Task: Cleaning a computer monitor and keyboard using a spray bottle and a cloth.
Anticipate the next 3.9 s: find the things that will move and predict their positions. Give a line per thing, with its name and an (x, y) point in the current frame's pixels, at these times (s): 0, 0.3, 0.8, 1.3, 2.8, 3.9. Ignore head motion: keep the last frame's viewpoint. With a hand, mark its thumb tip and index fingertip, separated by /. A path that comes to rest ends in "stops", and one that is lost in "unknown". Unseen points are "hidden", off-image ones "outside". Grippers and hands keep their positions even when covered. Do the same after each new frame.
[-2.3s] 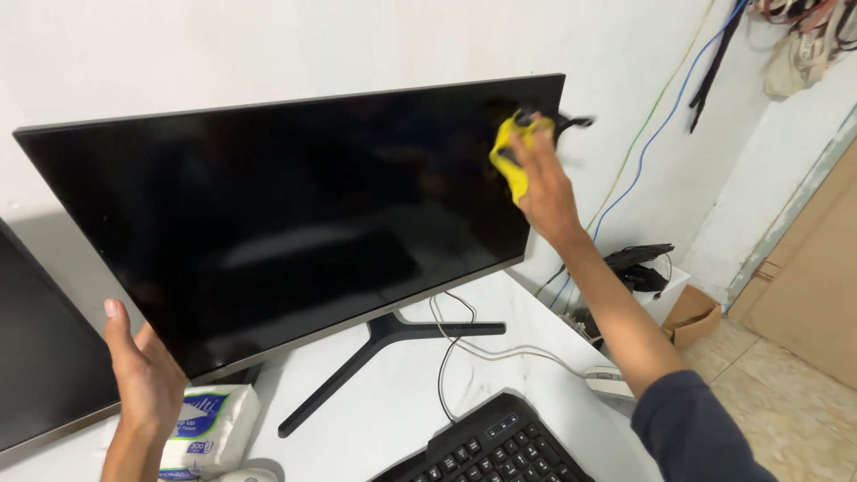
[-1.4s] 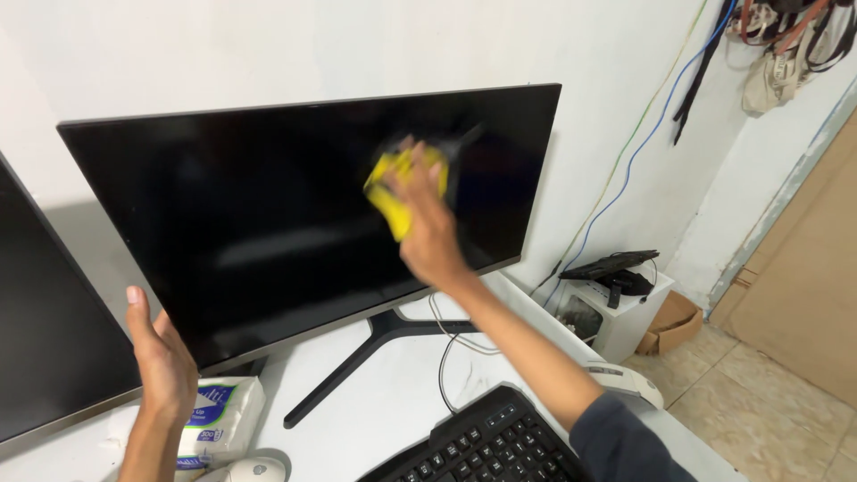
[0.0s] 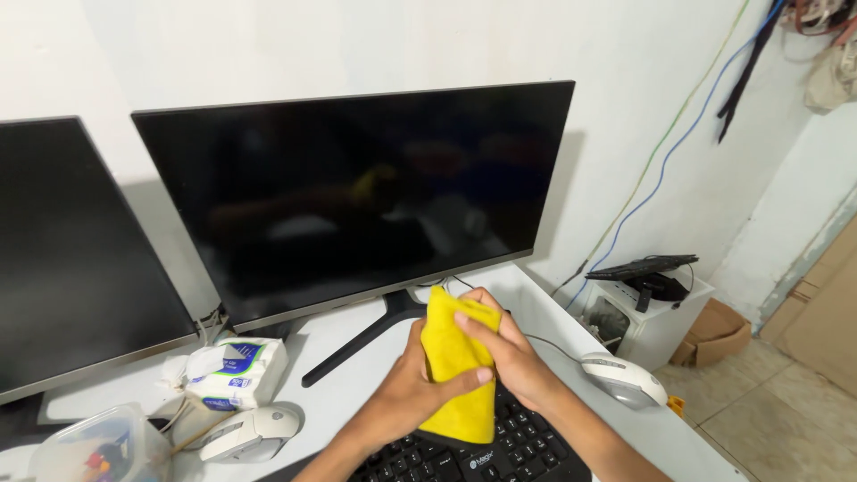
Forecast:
yellow cleaning cloth: (458, 364) (434, 390) (393, 318) (283, 295) (302, 299) (515, 252)
left hand: (481, 373)/(450, 317) (438, 408)/(426, 330) (388, 325)/(391, 310) (236, 266)/(216, 265) (220, 230)/(233, 248) (185, 314)/(193, 313)
right hand: (467, 314)/(454, 304) (461, 347)/(463, 289) (420, 316)/(402, 270) (305, 322)/(281, 309) (328, 318)/(328, 306) (539, 266)/(517, 256)

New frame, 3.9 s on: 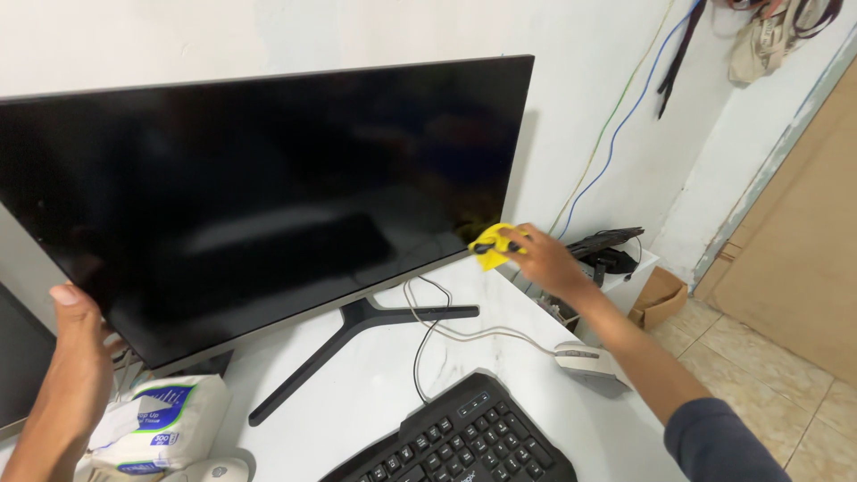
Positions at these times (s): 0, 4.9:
yellow cleaning cloth: (494, 245) (508, 224)
right hand: (522, 259)/(497, 249) (521, 234)/(512, 203)

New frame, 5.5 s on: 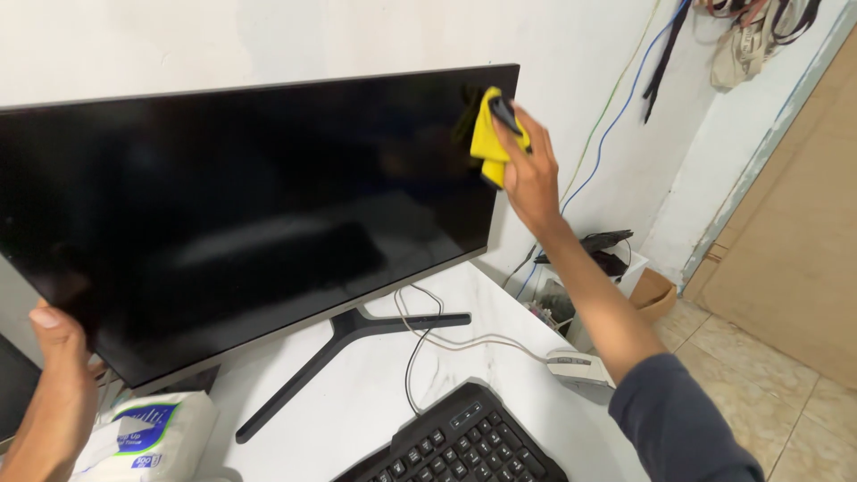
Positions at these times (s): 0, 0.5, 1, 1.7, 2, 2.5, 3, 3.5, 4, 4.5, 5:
yellow cleaning cloth: (494, 134) (486, 253) (490, 285) (413, 412) (510, 225) (495, 104) (474, 190) (395, 294) (450, 310) (517, 250) (508, 244)
black monitor with V-shaped stand: hidden (276, 227) (262, 230) (262, 230) (262, 230) (288, 231) (290, 213) (281, 223) (266, 229) (303, 227) (310, 227)
right hand: (521, 153)/(492, 118) (500, 258)/(480, 245) (500, 265)/(478, 275) (421, 406)/(386, 377) (530, 227)/(521, 212) (500, 138)/(503, 91) (461, 218)/(470, 177) (423, 310)/(370, 303) (473, 303)/(450, 287) (535, 224)/(514, 227) (520, 221)/(507, 212)

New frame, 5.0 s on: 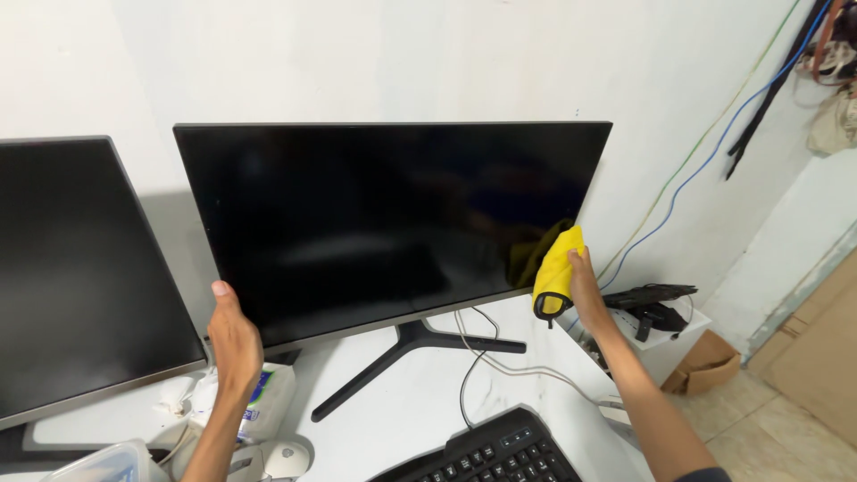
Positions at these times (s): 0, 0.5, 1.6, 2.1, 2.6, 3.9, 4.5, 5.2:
yellow cleaning cloth: (557, 270) (560, 270) (563, 277) (561, 280) (567, 283) (586, 309) (456, 171) (128, 278)
black monitor with V-shaped stand: (395, 228) (390, 223) (393, 229) (385, 232) (376, 228) (386, 263) (374, 300) (355, 292)
left hand: (218, 284)/(246, 315) (200, 277)/(228, 318) (188, 288)/(217, 330) (180, 292)/(208, 340) (140, 303)/(180, 349) (76, 360)/(139, 351) (56, 319)/(116, 367) (41, 315)/(135, 333)
right hand: (572, 252)/(560, 242) (576, 251)/(570, 241) (577, 256)/(577, 247) (577, 258)/(580, 249) (581, 259)/(571, 251) (611, 288)/(606, 284) (451, 203)/(455, 152) (160, 289)/(88, 275)

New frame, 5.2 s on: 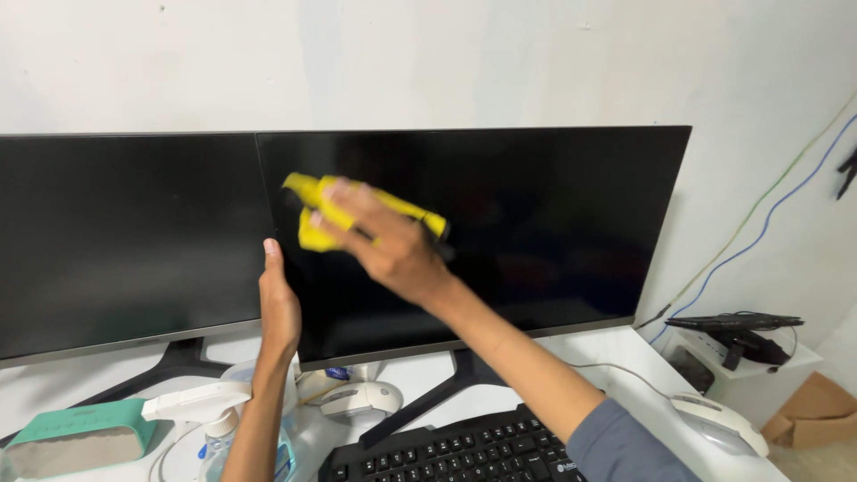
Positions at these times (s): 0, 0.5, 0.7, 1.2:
yellow cleaning cloth: (341, 212) (368, 140) (319, 185) (406, 267)
left hand: (270, 244)/(311, 269) (248, 251)/(318, 259) (236, 255)/(308, 268) (241, 258)/(314, 258)
right hand: (353, 223)/(327, 205) (396, 163)/(361, 133) (343, 208)/(305, 191) (416, 288)/(391, 279)

